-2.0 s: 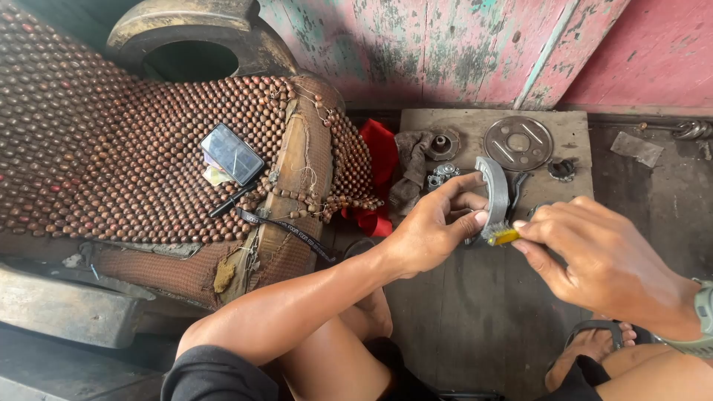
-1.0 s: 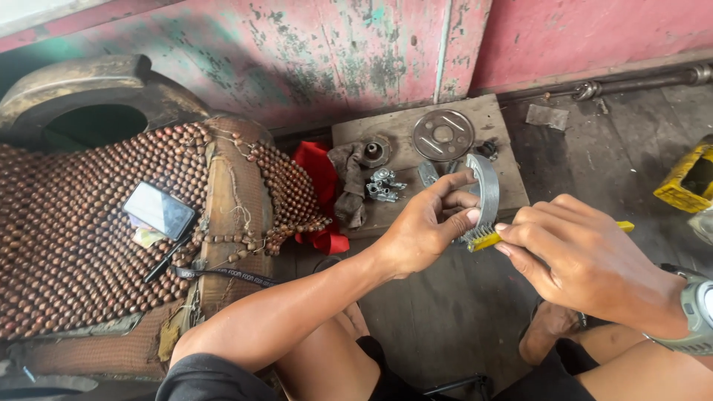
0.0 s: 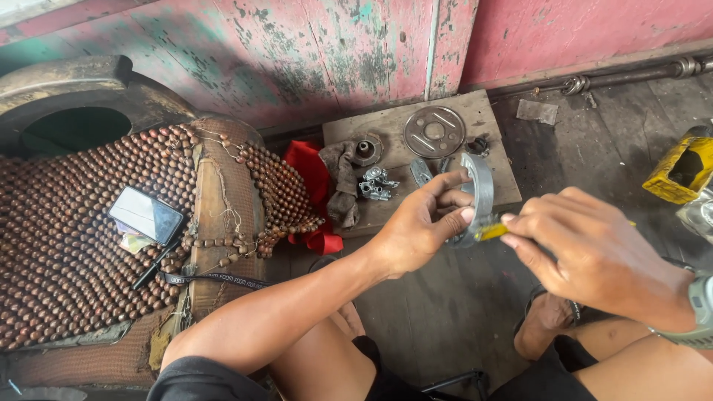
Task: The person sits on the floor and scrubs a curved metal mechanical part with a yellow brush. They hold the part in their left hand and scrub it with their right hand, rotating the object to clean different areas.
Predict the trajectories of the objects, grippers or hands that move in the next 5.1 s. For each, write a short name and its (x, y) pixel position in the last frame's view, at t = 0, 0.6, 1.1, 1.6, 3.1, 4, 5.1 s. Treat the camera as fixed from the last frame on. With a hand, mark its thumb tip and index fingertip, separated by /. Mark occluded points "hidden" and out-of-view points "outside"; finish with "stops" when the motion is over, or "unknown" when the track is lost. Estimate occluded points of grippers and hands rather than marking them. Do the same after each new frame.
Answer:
curved grey metal brake shoe: (482, 196) (457, 199) (416, 200) (432, 203) (456, 198) (434, 196) (402, 200)
yellow-handled wire brush: (494, 231) (470, 218) (432, 236) (448, 219) (467, 224) (453, 213) (414, 227)
left hand: (472, 214)/(473, 179) (447, 218)/(448, 180) (406, 218)/(408, 182) (422, 223)/(423, 187) (443, 219)/(449, 178) (422, 217)/(427, 178) (391, 225)/(394, 184)
right hand: (510, 240)/(515, 232) (487, 227)/(489, 216) (448, 242)/(451, 233) (466, 225)/(470, 216) (485, 231)/(490, 224) (469, 218)/(475, 213) (429, 230)/(431, 222)

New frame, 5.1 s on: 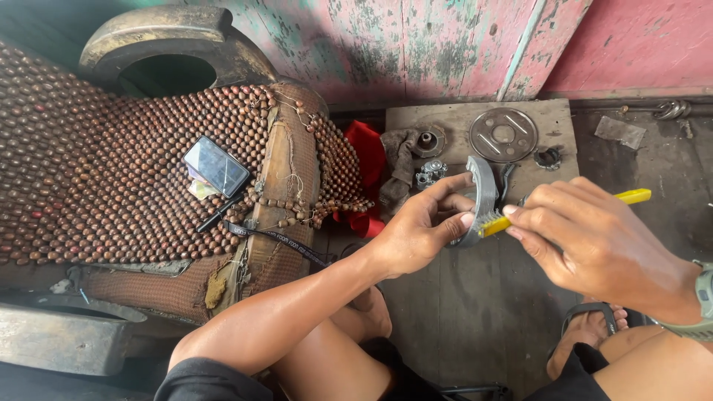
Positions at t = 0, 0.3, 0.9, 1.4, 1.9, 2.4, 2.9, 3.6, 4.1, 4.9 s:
curved grey metal brake shoe: (486, 197) (508, 196) (530, 201) (507, 201) (495, 196) (505, 201) (497, 198) (497, 199) (492, 195) (442, 214)
yellow-handled wire brush: (497, 226) (519, 227) (545, 223) (519, 227) (503, 234) (521, 216) (506, 232) (509, 224) (501, 231) (461, 228)
left hand: (471, 220)/(478, 179) (494, 218)/(502, 179) (513, 223)/(523, 184) (491, 223)/(501, 185) (481, 217)/(488, 179) (488, 222)/(497, 184) (483, 220)/(490, 179) (480, 220)/(490, 182) (479, 215)/(486, 176) (432, 234)/(436, 196)
right hand: (514, 232)/(518, 224) (539, 235)/(542, 227) (562, 230)/(564, 216) (537, 234)/(543, 227) (520, 241)/(522, 231) (541, 224)/(544, 212) (523, 240)/(526, 231) (526, 232)/(533, 225) (519, 238)/(524, 229) (478, 233)/(480, 224)

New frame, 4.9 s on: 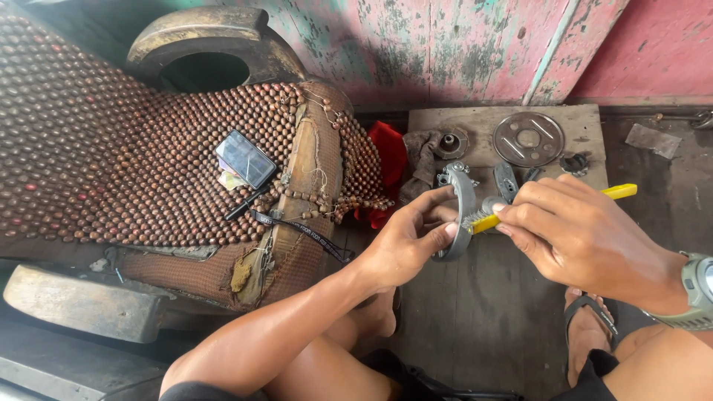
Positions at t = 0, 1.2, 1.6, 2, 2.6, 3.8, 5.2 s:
yellow-handled wire brush: (486, 224) (480, 228) (481, 229) (474, 237) (469, 242) (474, 237) (475, 238)
right hand: (503, 229)/(505, 220) (498, 235)/(499, 225) (499, 236)/(501, 226) (491, 240)/(491, 231) (487, 244)/(485, 234) (490, 242)/(491, 230) (492, 241)/(496, 236)

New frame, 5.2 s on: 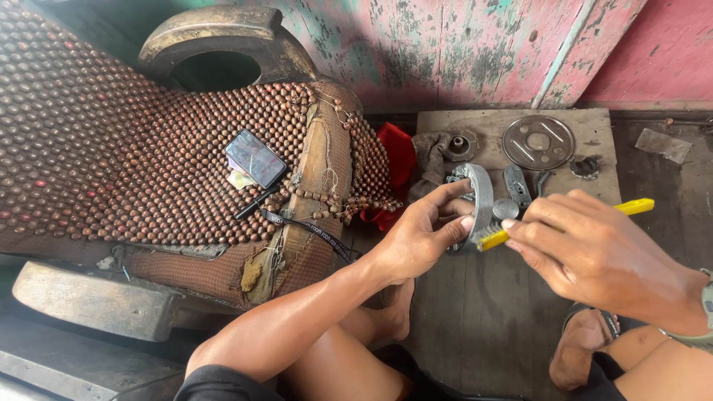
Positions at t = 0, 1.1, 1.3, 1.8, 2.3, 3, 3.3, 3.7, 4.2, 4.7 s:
right hand: (512, 244)/(516, 238) (519, 237)/(520, 226) (521, 238)/(521, 226) (516, 242)/(516, 234) (519, 240)/(519, 232) (519, 243)/(518, 233) (518, 244)/(515, 236) (518, 243)/(515, 233) (524, 239)/(521, 228) (527, 243)/(525, 230)

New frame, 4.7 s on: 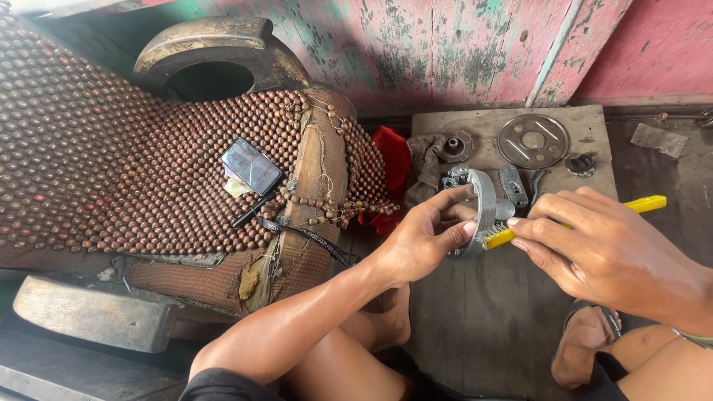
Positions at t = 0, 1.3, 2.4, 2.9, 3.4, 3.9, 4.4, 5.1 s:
curved grey metal brake shoe: (486, 209) (489, 210) (468, 205) (467, 207) (470, 203) (474, 205) (471, 204) (477, 205)
yellow-handled wire brush: (500, 238) (503, 233) (482, 230) (480, 230) (480, 234) (489, 223) (482, 236) (489, 229)
left hand: (475, 228)/(481, 193) (477, 227)/(482, 192) (458, 221)/(463, 189) (457, 223)/(462, 190) (459, 219)/(464, 186) (463, 223)/(466, 188) stops
right hand: (519, 244)/(517, 231) (522, 239)/(520, 226) (501, 236)/(497, 224) (497, 237)/(498, 225) (498, 238)/(494, 226) (507, 227)/(507, 218) (501, 240)/(497, 228) (507, 233)/(507, 223)

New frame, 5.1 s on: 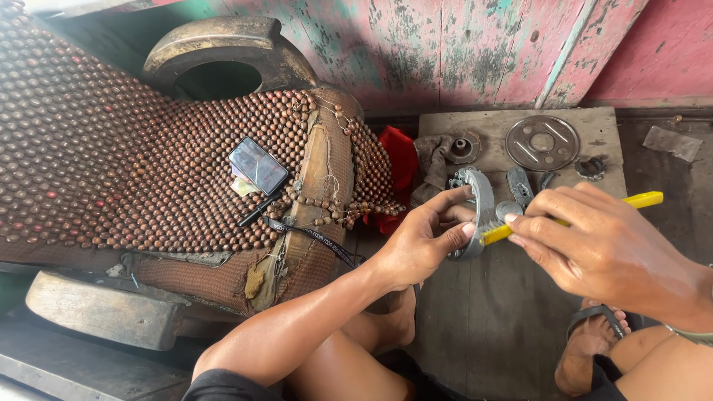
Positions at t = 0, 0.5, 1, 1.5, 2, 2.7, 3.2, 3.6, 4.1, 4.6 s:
curved grey metal brake shoe: (485, 209) (489, 211) (492, 210) (492, 208) (496, 209) (501, 209) (516, 205) (546, 205) (599, 210) (618, 210)
yellow-handled wire brush: (497, 234) (504, 233) (502, 239) (498, 246) (505, 240) (508, 243) (520, 248) (561, 237) (611, 248) (619, 255)
left hand: (472, 228)/(477, 193) (478, 228)/(481, 191) (480, 229)/(483, 191) (482, 225)/(485, 189) (486, 226)/(488, 191) (491, 228)/(494, 192) (501, 223)/(505, 186) (533, 222)/(534, 183) (586, 224)/(591, 189) (600, 227)/(608, 191)
right hand: (515, 239)/(516, 228) (521, 237)/(521, 225) (521, 241)/(524, 233) (518, 247)/(518, 238) (524, 243)/(526, 233) (528, 246)/(529, 234) (540, 248)/(541, 238) (583, 242)/(586, 232) (633, 254)/(637, 241) (647, 262)/(647, 250)

